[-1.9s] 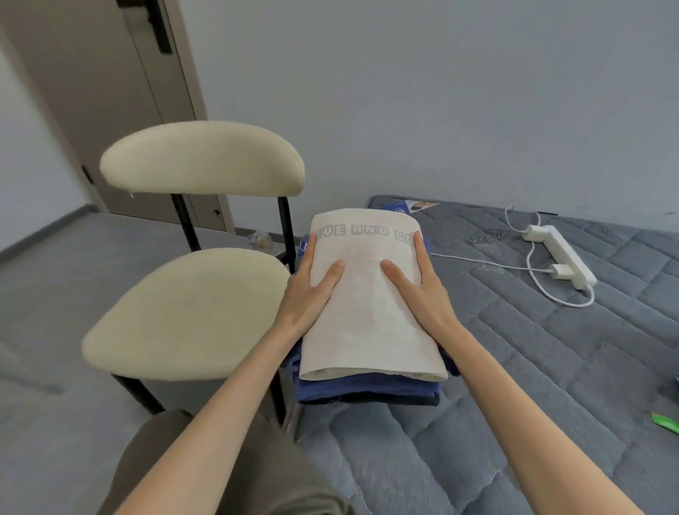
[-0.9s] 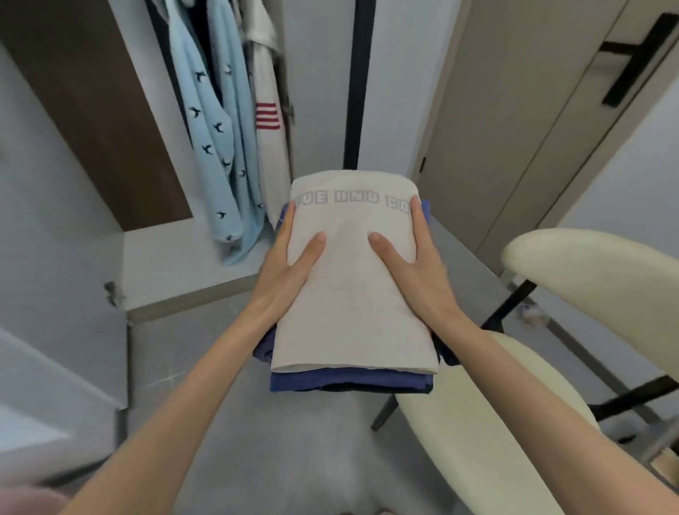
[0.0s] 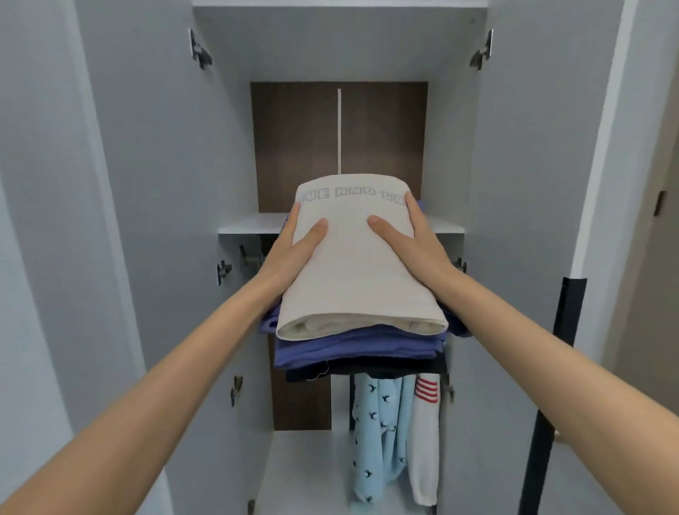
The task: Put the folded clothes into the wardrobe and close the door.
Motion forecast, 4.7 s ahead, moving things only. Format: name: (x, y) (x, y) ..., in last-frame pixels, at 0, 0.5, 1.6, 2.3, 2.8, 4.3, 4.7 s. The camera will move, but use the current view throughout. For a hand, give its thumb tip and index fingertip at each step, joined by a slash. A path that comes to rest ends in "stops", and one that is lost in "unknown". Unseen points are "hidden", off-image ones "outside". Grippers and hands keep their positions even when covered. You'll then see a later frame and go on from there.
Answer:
stack of folded clothes: (359, 278) (325, 191) (289, 209) (292, 209) (274, 206) (269, 202) (269, 202)
left hand: (327, 215)/(313, 194) (300, 139)/(287, 123) (278, 178)/(271, 179) (293, 179)/(296, 185) (270, 186)/(270, 183) (266, 181)/(267, 168) (267, 192)/(267, 177)
right hand: (368, 213)/(400, 185) (331, 133)/(351, 118) (295, 179)/(306, 178) (299, 188)/(301, 188) (290, 189)/(287, 188) (297, 189)/(295, 185) (310, 199)/(305, 192)

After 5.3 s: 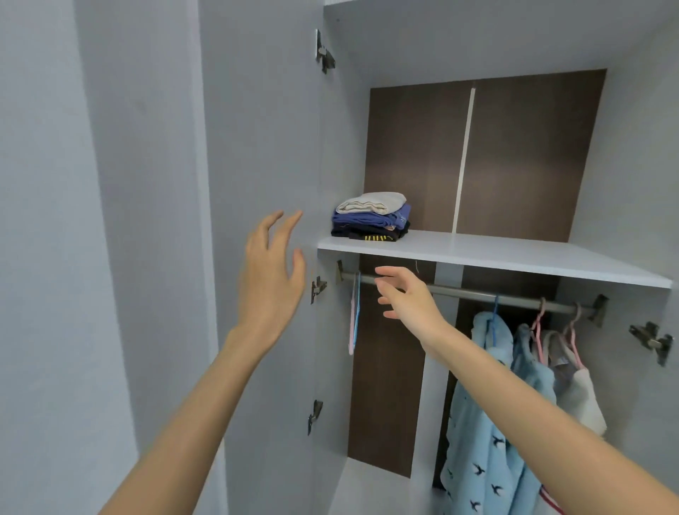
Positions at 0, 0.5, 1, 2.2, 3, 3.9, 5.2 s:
plain white wardrobe door: (233, 260) (270, 261) (305, 222) (373, 264) (383, 262) stops
white wardrobe door with black handle: hidden hidden (590, 394) (590, 394) (590, 394) outside (573, 293)
left hand: (294, 247)/(295, 210) (226, 267)/(212, 218) (297, 275)/(278, 231) (416, 287)/(432, 252) (472, 286)/(478, 250) outside (484, 256)/(446, 225)
right hand: (380, 280)/(375, 266) (302, 286)/(300, 272) (355, 291)/(354, 275) (454, 286)/(453, 275) (536, 301)/(535, 276) outside (481, 316)/(491, 326)

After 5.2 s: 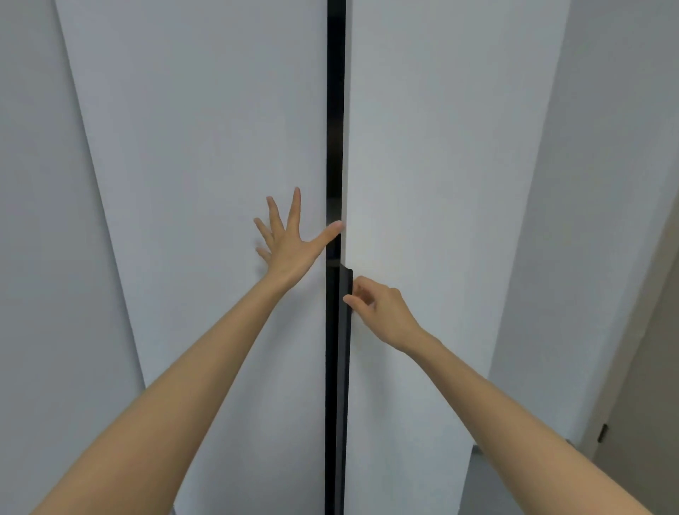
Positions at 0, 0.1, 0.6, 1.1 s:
white wardrobe door with black handle: (433, 255) (431, 251) (423, 234) (424, 234)
left hand: (342, 223)/(297, 188) (337, 220)/(293, 191) (332, 232)/(285, 196) (324, 231)/(287, 196)
right hand: (346, 295)/(358, 306) (340, 293)/(351, 301) (329, 274)/(335, 281) (333, 284)/(328, 279)

